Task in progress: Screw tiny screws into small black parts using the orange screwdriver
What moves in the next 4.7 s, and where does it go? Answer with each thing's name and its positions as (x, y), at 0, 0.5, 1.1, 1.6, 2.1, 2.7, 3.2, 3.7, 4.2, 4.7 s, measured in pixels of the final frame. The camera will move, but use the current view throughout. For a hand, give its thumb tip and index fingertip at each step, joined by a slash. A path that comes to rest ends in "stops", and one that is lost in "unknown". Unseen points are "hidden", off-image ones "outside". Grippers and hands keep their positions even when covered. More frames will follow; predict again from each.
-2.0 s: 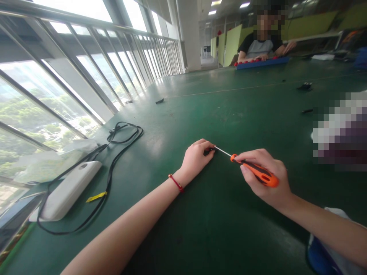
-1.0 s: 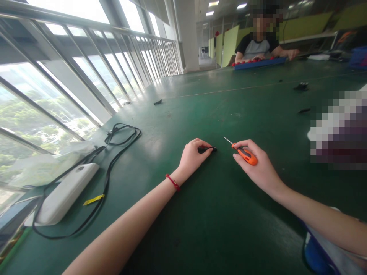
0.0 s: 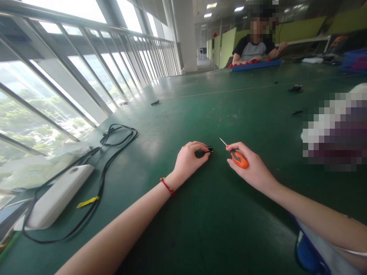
orange and black screwdriver: (234, 154) (233, 155) (233, 156) (232, 156) (232, 156) (232, 156) (234, 154) (239, 152) (244, 157) (244, 157)
small black plastic part: (206, 150) (167, 129) (125, 150) (124, 149) (123, 150) (124, 152) (165, 136) (206, 146) stops
left hand: (208, 154)/(209, 154) (169, 133)/(167, 134) (128, 151)/(124, 152) (122, 153)/(120, 151) (122, 153)/(121, 151) (124, 154)/(121, 152) (167, 139)/(164, 138) (207, 148)/(211, 146) stops
right hand: (228, 161)/(228, 153) (227, 163)/(226, 154) (227, 163)/(226, 155) (227, 163)/(225, 155) (227, 164)/(225, 156) (228, 164)/(225, 156) (227, 159)/(227, 153) (231, 155)/(231, 151) (236, 158)/(234, 157) (237, 158)/(234, 157)

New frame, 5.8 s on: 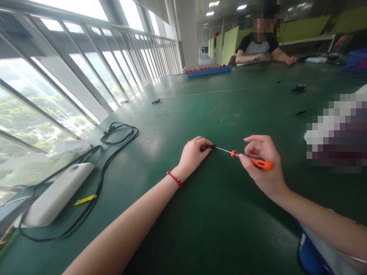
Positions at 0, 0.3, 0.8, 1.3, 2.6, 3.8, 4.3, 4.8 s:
right hand: (239, 155)/(244, 146) (240, 156)/(245, 145) (237, 156)/(240, 151) (238, 157)/(241, 150) (239, 157)/(244, 144) (238, 159)/(242, 145) (235, 159)/(238, 153) (237, 158)/(239, 154)

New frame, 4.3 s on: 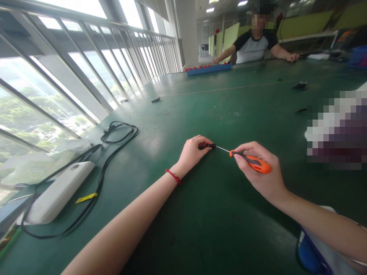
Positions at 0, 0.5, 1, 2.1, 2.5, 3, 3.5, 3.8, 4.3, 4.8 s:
orange and black screwdriver: (245, 158) (246, 157) (246, 151) (245, 152) (245, 151) (246, 156) (245, 159) stops
right hand: (234, 157)/(238, 151) (236, 156)/(238, 152) (239, 156)/(243, 144) (238, 157)/(241, 147) (238, 157)/(243, 146) (237, 158)/(244, 142) (235, 158)/(237, 150) (237, 157)/(242, 145) (235, 159)/(235, 153) (235, 158)/(237, 149)

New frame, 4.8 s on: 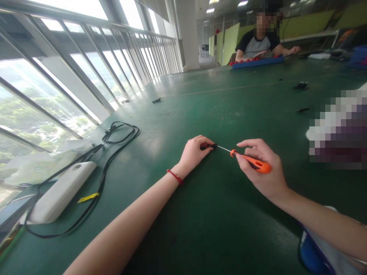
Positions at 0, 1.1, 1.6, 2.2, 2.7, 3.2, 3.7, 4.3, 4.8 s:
right hand: (236, 157)/(239, 149) (236, 159)/(237, 151) (237, 157)/(239, 152) (238, 158)/(241, 146) (236, 158)/(237, 152) (238, 158)/(244, 141) (236, 158)/(237, 151) (237, 159)/(237, 159) (238, 159)/(238, 160)

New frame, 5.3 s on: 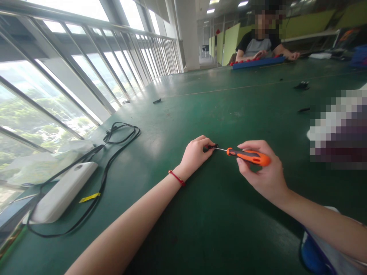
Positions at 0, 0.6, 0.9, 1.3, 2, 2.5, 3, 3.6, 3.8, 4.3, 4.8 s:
orange and black screwdriver: (244, 154) (243, 163) (241, 164) (242, 163) (242, 163) (242, 162) (242, 159) (242, 161) (241, 164) (242, 163) (241, 156)
right hand: (237, 160)/(239, 151) (235, 162)/(235, 155) (234, 165)/(237, 147) (234, 164)/(234, 156) (234, 163)/(236, 151) (234, 162)/(236, 159) (236, 162)/(237, 149) (235, 162)/(235, 157) (235, 163)/(236, 150) (233, 163)/(233, 157) (236, 162)/(236, 152)

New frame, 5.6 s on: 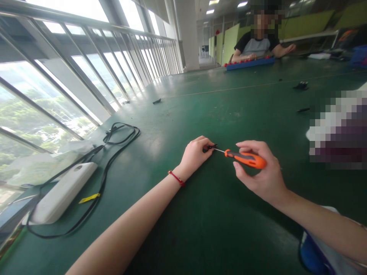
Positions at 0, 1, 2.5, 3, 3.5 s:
orange and black screwdriver: (240, 157) (241, 163) (240, 161) (241, 164) (248, 161)

